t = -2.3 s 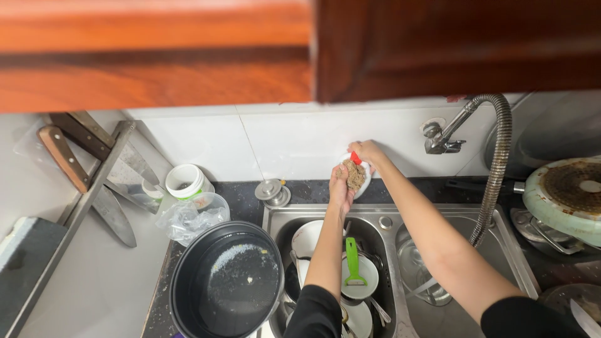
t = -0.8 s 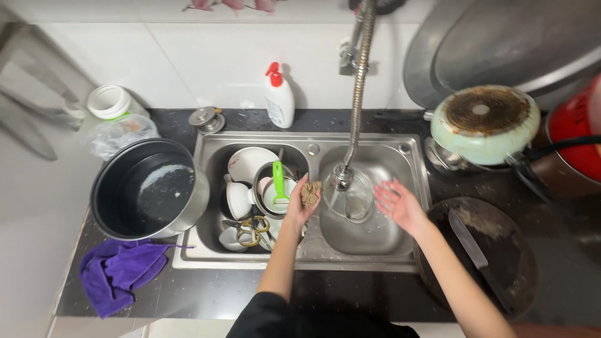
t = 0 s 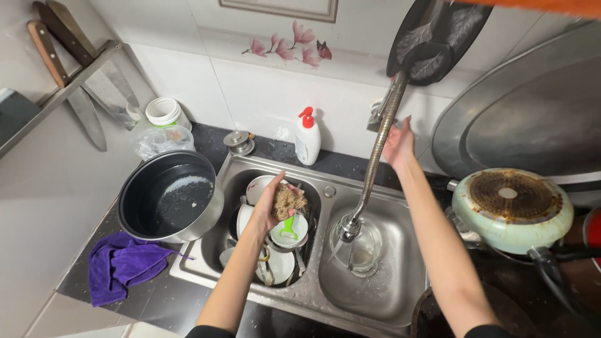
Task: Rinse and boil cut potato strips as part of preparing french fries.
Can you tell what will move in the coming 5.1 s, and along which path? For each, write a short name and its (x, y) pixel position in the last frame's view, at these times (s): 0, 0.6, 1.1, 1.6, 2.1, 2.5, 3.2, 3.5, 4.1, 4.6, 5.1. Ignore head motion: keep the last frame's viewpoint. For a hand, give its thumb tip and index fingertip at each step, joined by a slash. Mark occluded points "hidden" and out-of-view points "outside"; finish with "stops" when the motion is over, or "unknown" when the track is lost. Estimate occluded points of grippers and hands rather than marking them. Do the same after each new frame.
brown scrubbing sponge: (287, 200) (287, 194) (371, 257) (369, 271) (366, 282) (344, 288) (305, 297) stops
chrome tap handle: (393, 122) (391, 128) (376, 129) (376, 129) (376, 129) (376, 129) (376, 129) (376, 129) (383, 121) (379, 134) (383, 132)
left hand: (282, 170)/(291, 188) (293, 174)/(295, 182) (366, 217)/(369, 233) (397, 259)/(389, 253) (362, 243)/(362, 255) (326, 249)/(325, 254) (307, 221)/(315, 227) (303, 196)/(303, 214) (299, 201)/(305, 207) (303, 213)/(307, 215) (347, 232)/(344, 229)
right hand: (409, 115)/(383, 119) (407, 125)/(396, 127) (389, 235)/(373, 224) (405, 266)/(390, 262) (389, 269)/(364, 262) (334, 252)/(318, 246) (379, 227)/(375, 223) (394, 159)/(397, 144) (387, 130)/(393, 118) (386, 149)/(388, 137) (354, 240)/(345, 239)

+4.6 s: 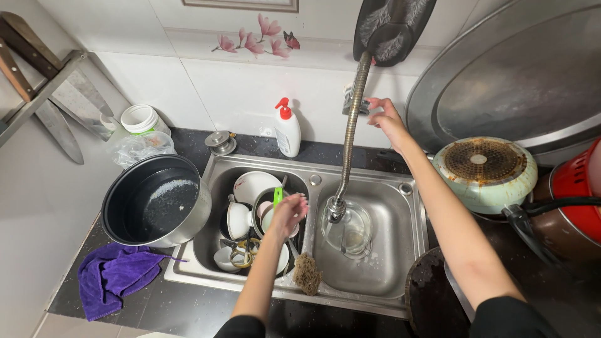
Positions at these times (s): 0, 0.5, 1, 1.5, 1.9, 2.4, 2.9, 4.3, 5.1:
left hand: (299, 195)/(303, 196) (344, 210)/(341, 207) (342, 216)/(328, 207) (331, 210)/(326, 205) (330, 211)/(318, 204) (329, 213)/(317, 206) (344, 218)/(338, 217) (345, 211)/(351, 224) (342, 221)/(356, 225)
right hand: (372, 121)/(373, 109) (351, 215)/(343, 215) (340, 214)/(323, 211) (336, 212)/(325, 212) (336, 215)/(323, 212) (331, 220)/(322, 216) (352, 232)/(344, 230) (381, 208)/(361, 201) (370, 212)/(358, 219)

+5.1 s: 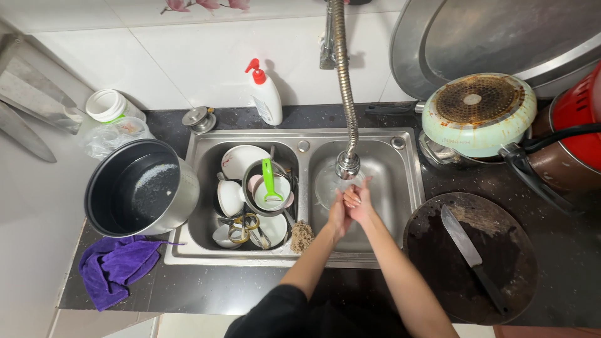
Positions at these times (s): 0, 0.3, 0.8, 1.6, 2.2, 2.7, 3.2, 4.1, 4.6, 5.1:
chrome tap handle: (344, 55) (344, 55) (344, 55) (344, 55) (344, 55) (344, 55) (343, 56) (343, 57) (327, 47) (327, 47)
left hand: (336, 190)/(350, 192) (343, 180)/(346, 186) (339, 174)/(351, 185) (347, 181)/(350, 184) (340, 190)/(343, 192) (331, 180)/(333, 186) (299, 194)/(300, 190) (279, 123)/(294, 126) (251, 123)/(261, 153) (299, 190)/(297, 178)
right hand: (362, 177)/(351, 186) (399, 187)/(381, 188) (396, 188)/(376, 187) (390, 175)/(371, 175) (380, 176)/(366, 178) (362, 178)/(357, 195) (368, 193)/(363, 196) (352, 49)/(342, 55) (382, 63)/(373, 64) (404, 188)/(393, 176)

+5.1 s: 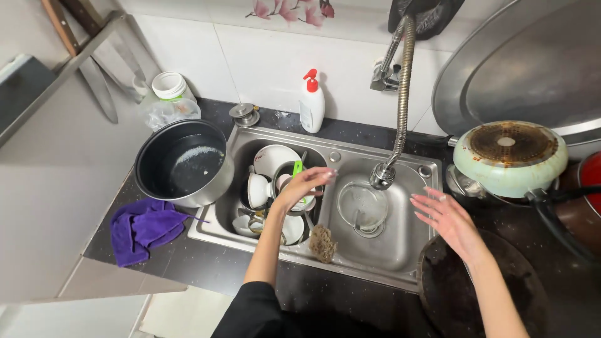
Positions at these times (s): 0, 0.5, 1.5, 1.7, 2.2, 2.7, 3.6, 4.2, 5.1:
purple cloth: (146, 228) (146, 228) (102, 215) (102, 216) (70, 231) hidden hidden hidden hidden
left hand: (328, 191)/(327, 180) (220, 204)/(215, 194) (69, 202)/(97, 208) (82, 204)/(102, 212) (171, 206)/(189, 206) (356, 274)/(356, 258) outside outside outside
right hand: (425, 206)/(416, 195) (341, 219)/(341, 204) (122, 209)/(121, 213) (138, 211)/(134, 216) (214, 220)/(216, 218) (396, 323)/(414, 296) outside outside outside

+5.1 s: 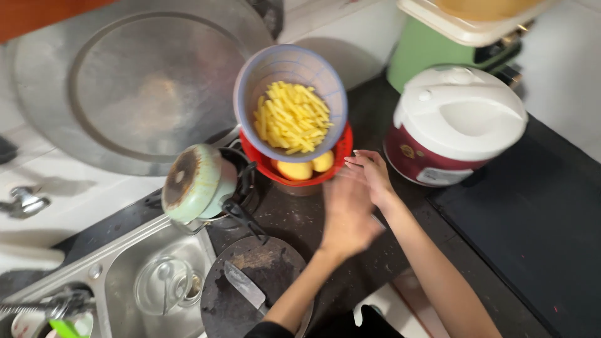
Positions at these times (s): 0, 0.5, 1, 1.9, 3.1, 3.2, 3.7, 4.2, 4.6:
left hand: (370, 206)/(356, 177) (472, 239)/(467, 235) (549, 267)/(546, 267) (549, 271)/(544, 270) outside outside outside outside outside
right hand: (358, 155)/(358, 152) (504, 293)/(516, 290) outside (567, 323)/(572, 327) outside outside outside outside outside

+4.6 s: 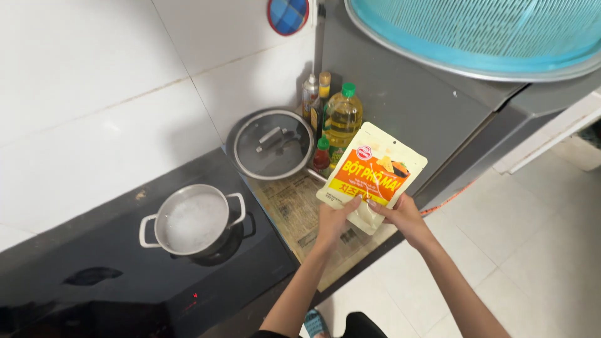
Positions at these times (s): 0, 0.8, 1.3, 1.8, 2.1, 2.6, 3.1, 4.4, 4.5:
yellow cheese powder packet: (372, 177) outside outside hidden hidden hidden hidden hidden hidden
left hand: (359, 199)/(355, 190) outside (326, 24)/(338, 28) outside outside unknown
right hand: (371, 204)/(370, 195) outside (426, 37)/(443, 16) (162, 141)/(153, 130) outside outside outside outside outside

